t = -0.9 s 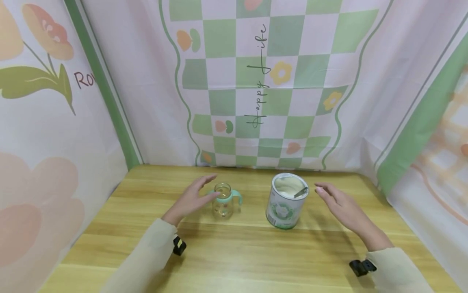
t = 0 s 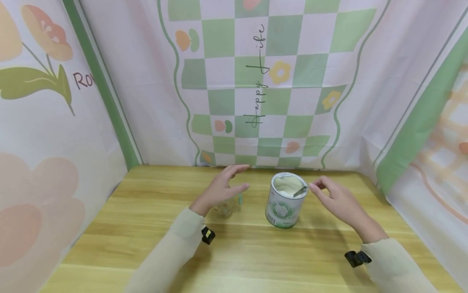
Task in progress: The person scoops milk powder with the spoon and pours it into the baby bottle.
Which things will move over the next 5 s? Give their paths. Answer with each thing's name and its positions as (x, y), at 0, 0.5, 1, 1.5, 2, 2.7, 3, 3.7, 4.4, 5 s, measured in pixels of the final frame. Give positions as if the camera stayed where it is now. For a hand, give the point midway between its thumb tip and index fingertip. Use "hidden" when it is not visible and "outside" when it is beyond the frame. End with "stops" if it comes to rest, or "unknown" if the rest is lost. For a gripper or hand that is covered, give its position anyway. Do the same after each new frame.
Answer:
left hand: (259, 175) (277, 180) (287, 182) (294, 184) (297, 186) stops
right hand: (319, 186) (316, 188) (314, 189) (308, 191) (312, 190) (312, 186) (312, 188) (320, 186) (324, 185) (323, 183)

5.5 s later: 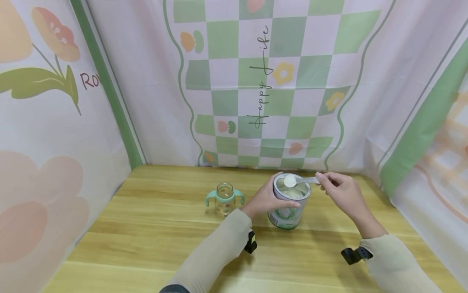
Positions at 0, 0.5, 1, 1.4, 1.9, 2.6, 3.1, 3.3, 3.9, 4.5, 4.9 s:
metal measuring spoon: (299, 181) (297, 177) (292, 176) (282, 174) (271, 174) (252, 174) (239, 177) (236, 179) (232, 184) (230, 188) (230, 189)
left hand: (300, 186) (297, 184) (289, 180) (280, 175) (262, 173) (241, 180) (240, 190) stops
right hand: (327, 180) (324, 177) (319, 174) (310, 172) (298, 172) (278, 171) (263, 174) (259, 176) (253, 182) (248, 188) (247, 190)

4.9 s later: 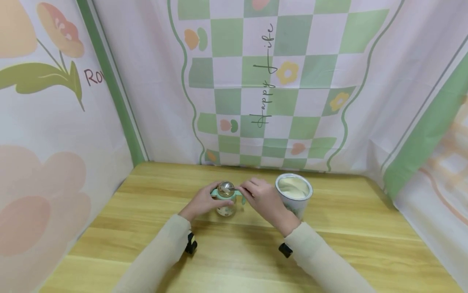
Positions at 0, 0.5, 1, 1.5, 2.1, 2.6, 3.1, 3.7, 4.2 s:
metal measuring spoon: (231, 188) (231, 188) (231, 188) (231, 187) (235, 183) (244, 179) (261, 172) (282, 174) (294, 178)
left hand: (240, 192) (240, 191) (239, 190) (239, 191) (239, 191) (239, 192) (240, 193) (243, 186) (252, 177)
right hand: (248, 190) (250, 195) (251, 198) (251, 195) (256, 184) (267, 179) (286, 170) (308, 169) (319, 173)

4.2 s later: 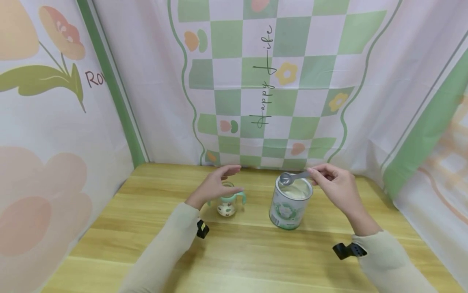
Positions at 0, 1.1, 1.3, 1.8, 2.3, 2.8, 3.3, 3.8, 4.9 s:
metal measuring spoon: (294, 177) (295, 187) (295, 186) (295, 189) (294, 187) (291, 190) (291, 188) (294, 187) (301, 186)
left hand: (252, 178) (288, 188) (291, 188) (300, 190) stops
right hand: (319, 172) (312, 180) (311, 180) (308, 181) (306, 183) (301, 188) (304, 184) (310, 181) (327, 180)

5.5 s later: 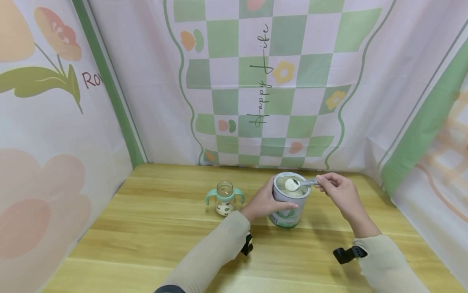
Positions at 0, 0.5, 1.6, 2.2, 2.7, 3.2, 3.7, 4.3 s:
metal measuring spoon: (301, 183) (300, 181) (295, 176) (284, 173) (270, 172) (254, 172) (243, 175) (237, 176)
left hand: (301, 189) (301, 189) (289, 185) (274, 177) (259, 175) (245, 180) (239, 187) (239, 190)
right hand: (327, 178) (327, 176) (322, 171) (309, 168) (296, 165) (279, 166) (268, 169) (261, 172)

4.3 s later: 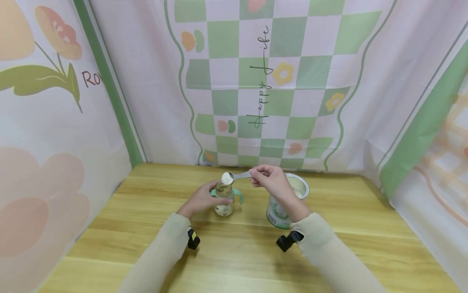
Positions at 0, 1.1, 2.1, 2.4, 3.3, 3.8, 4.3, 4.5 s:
metal measuring spoon: (235, 177) (230, 184) (229, 188) (229, 188) (229, 188) (230, 184) (234, 181) (239, 179)
right hand: (260, 173) (250, 180) (246, 195) (248, 198) (249, 197) (250, 189) (254, 182) (259, 180)

